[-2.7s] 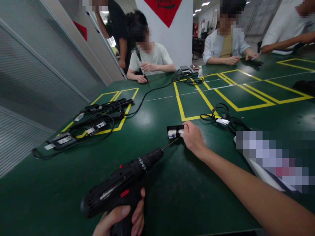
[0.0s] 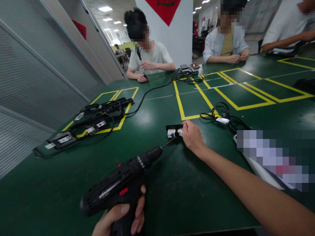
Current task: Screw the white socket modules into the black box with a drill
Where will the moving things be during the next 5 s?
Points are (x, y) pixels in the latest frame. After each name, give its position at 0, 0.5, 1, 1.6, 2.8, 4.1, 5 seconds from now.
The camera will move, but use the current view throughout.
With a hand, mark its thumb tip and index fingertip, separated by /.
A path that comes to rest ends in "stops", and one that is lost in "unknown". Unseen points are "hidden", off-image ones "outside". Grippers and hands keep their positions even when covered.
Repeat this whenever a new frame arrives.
left hand: (130, 203)/(144, 190) (130, 204)/(145, 184) (131, 204)/(143, 193) stops

